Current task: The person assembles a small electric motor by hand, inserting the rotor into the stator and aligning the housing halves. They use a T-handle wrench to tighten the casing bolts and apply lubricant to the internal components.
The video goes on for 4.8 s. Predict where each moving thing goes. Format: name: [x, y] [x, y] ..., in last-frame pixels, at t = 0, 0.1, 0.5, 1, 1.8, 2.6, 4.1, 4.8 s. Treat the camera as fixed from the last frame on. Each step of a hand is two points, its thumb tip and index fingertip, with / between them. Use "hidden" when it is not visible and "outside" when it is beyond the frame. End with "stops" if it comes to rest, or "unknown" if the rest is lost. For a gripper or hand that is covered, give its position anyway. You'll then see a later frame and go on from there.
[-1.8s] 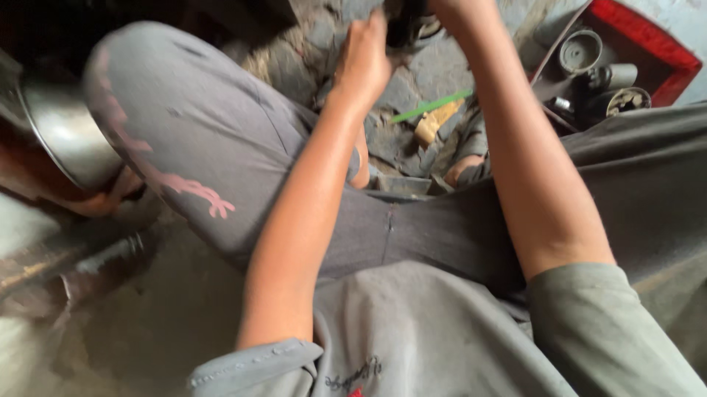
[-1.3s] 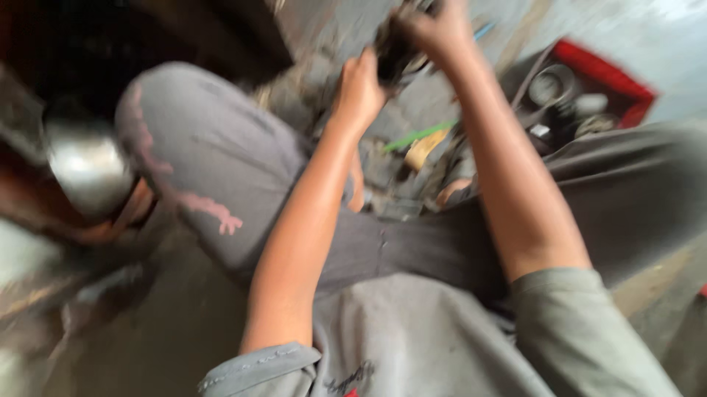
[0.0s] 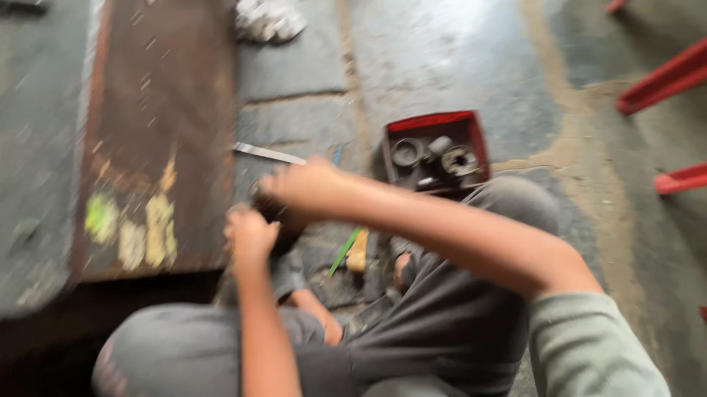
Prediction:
starter motor housing with copper-wound rotor: [276, 212] [274, 197] [274, 197] [274, 197] [274, 197] [274, 197] [266, 188] [271, 189]
small steel solenoid plunger: [426, 182] [426, 182] [426, 182] [426, 182] hidden [224, 183] [246, 209] hidden
left hand: [281, 222]/[243, 208] [273, 210]/[215, 194] [344, 158]/[326, 137] [406, 188]/[407, 178] [404, 170]/[409, 154] [242, 198]/[231, 177] [243, 220]/[256, 200] [255, 218]/[261, 214]
right hand: [289, 214]/[276, 177] [315, 246]/[300, 224] [359, 378]/[361, 361] [374, 327]/[378, 317] [369, 162]/[364, 145] [346, 216]/[345, 194] [275, 192]/[264, 174] [273, 203]/[264, 177]

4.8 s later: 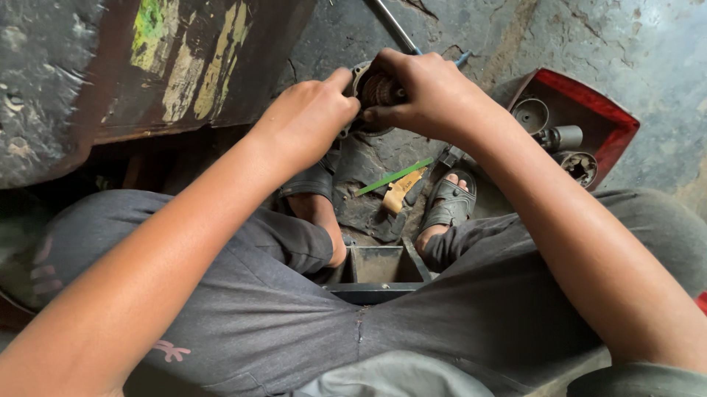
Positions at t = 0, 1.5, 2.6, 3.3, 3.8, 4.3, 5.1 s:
starter motor housing with copper-wound rotor: [378, 95] [378, 93] [381, 88] [376, 89] [377, 84] [384, 73] [384, 81]
left hand: [331, 116]/[342, 114] [319, 114]/[335, 109] [336, 99]/[336, 83] [338, 111]/[333, 91] [345, 104]/[325, 86] [348, 78]/[338, 58] [343, 87]/[345, 54]
right hand: [371, 118]/[377, 71] [372, 108]/[373, 66] [378, 104]/[377, 58] [369, 96]/[372, 53] [370, 91]/[380, 47] [370, 67]/[375, 38] [373, 59]/[385, 37]

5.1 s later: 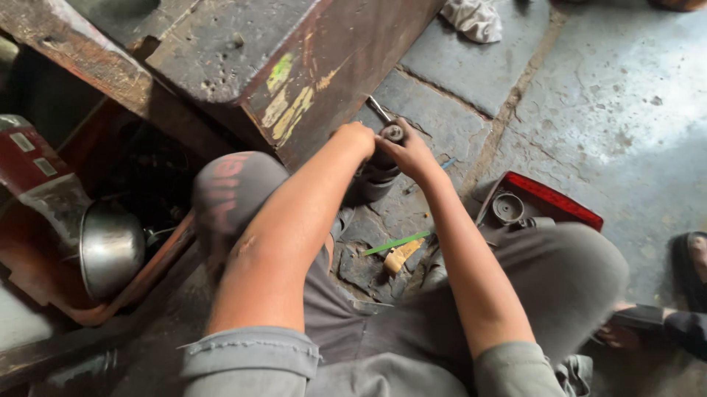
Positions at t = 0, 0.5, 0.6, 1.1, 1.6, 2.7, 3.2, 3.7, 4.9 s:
small steel solenoid plunger: hidden hidden hidden [365, 154] [363, 163] hidden hidden [351, 158] [347, 150]
left hand: [358, 161]/[363, 144] [353, 169]/[360, 154] [357, 163]/[366, 155] [360, 170]/[361, 160] [362, 170]/[360, 157] [348, 165]/[351, 164] [339, 167]/[351, 159] [356, 167]/[352, 155] [349, 158]/[348, 146]
right hand: [378, 139]/[387, 130] [370, 148]/[383, 125] [372, 150]/[389, 128] [382, 151]/[395, 135] [379, 151]/[395, 132] [374, 151]/[388, 140] [377, 139]/[399, 143] [377, 135]/[396, 139] [374, 134]/[395, 139]

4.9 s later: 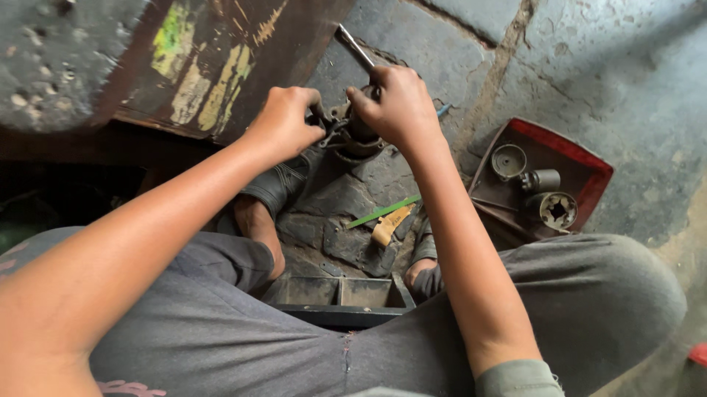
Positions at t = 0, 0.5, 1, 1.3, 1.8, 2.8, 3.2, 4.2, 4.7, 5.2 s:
starter motor housing with copper-wound rotor: [358, 126] [354, 129] [354, 135] [348, 137] [352, 133] [357, 125] [359, 135] stops
small steel solenoid plunger: [316, 117] [325, 112] [326, 116] [326, 118] [327, 121] hidden hidden hidden [314, 139] [314, 139]
left hand: [320, 128]/[317, 110] [326, 118]/[325, 107] [316, 124]/[331, 117] [316, 140]/[327, 135] [319, 134]/[328, 116] [313, 134]/[313, 130] [343, 141]/[324, 107] [391, 120]/[405, 88] [387, 43]/[411, 8] [359, 13]/outside
right hand: [350, 94]/[378, 97] [348, 95]/[374, 91] [348, 106]/[375, 100] [344, 106]/[369, 110] [346, 99]/[371, 98] [345, 127]/[376, 85] [396, 270]/[402, 238] [520, 153]/[538, 157] [519, 166]/[523, 159] [498, 133]/[524, 135]

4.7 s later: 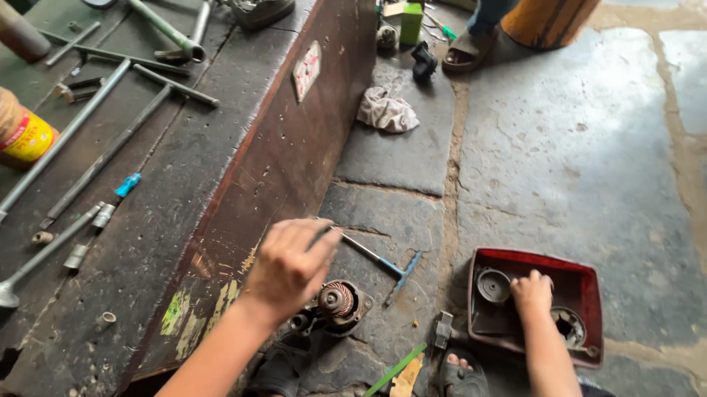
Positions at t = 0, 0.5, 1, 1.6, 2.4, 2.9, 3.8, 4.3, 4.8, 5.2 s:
starter motor housing with copper-wound rotor: [337, 305] [337, 305] [337, 305] [337, 305] [337, 305] [337, 305] [339, 314] [331, 315] [334, 318] [334, 322]
grey cylindrical solenoid: hidden hidden [393, 377] [573, 346] outside outside [367, 327] [368, 346] [381, 345] [381, 350]
small steel solenoid plunger: [299, 321] [299, 321] [299, 321] [299, 321] [299, 321] [299, 321] [305, 329] [306, 328] [315, 330] [317, 333]
left hand: [328, 253]/[335, 230] [305, 239]/[297, 213] [341, 365]/[328, 298] [284, 374]/[266, 318] [293, 368]/[280, 302] [310, 350]/[303, 309] [334, 346]/[316, 301] [334, 346]/[318, 310] [336, 352]/[316, 316] [329, 357]/[310, 321]
right hand: [515, 287]/[516, 278] [472, 267]/[497, 261] [407, 354]/[397, 308] [629, 350]/[533, 326] outside [681, 360]/[672, 367] [360, 343]/[352, 279] [342, 301]/[351, 283] [361, 294]/[361, 283] [359, 298]/[360, 289]

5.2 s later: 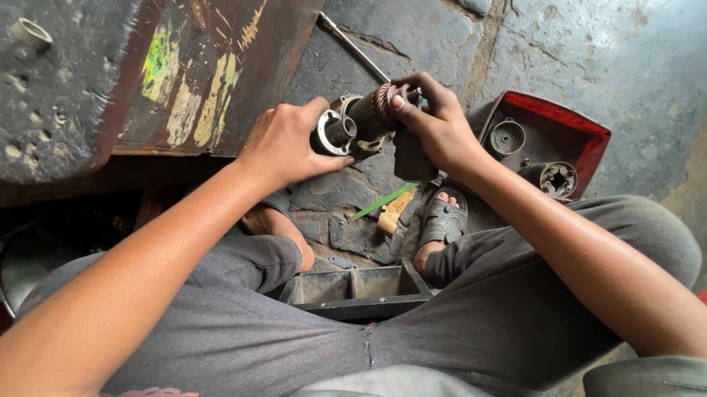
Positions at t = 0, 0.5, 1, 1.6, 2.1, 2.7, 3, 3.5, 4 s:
starter motor housing with copper-wound rotor: [374, 115] [352, 120] [355, 131] stops
grey cylindrical solenoid: [414, 157] [391, 155] [422, 149] [342, 108] [309, 99] [303, 93] [298, 76] [297, 92] [312, 140]
small steel solenoid plunger: [341, 130] [325, 140] [319, 141] [319, 141] [319, 141] [319, 141] [319, 141] [319, 141] hidden
left hand: [344, 162]/[324, 121] [335, 162]/[317, 127] [327, 162]/[301, 64] [361, 134]/[354, 107] [328, 87]/[307, 83] [248, 41]/[284, 42] [236, 21]/[289, 33] [315, 89]/[287, 61] [321, 161]/[307, 112]
right hand: [392, 100]/[391, 91] [353, 112]/[362, 79] [387, 107]/[411, 95] [346, 111]/[338, 78] [378, 92]/[372, 69] [356, 169]/[313, 136] [356, 179]/[319, 136] [372, 178]/[366, 154] [408, 159]/[416, 131]

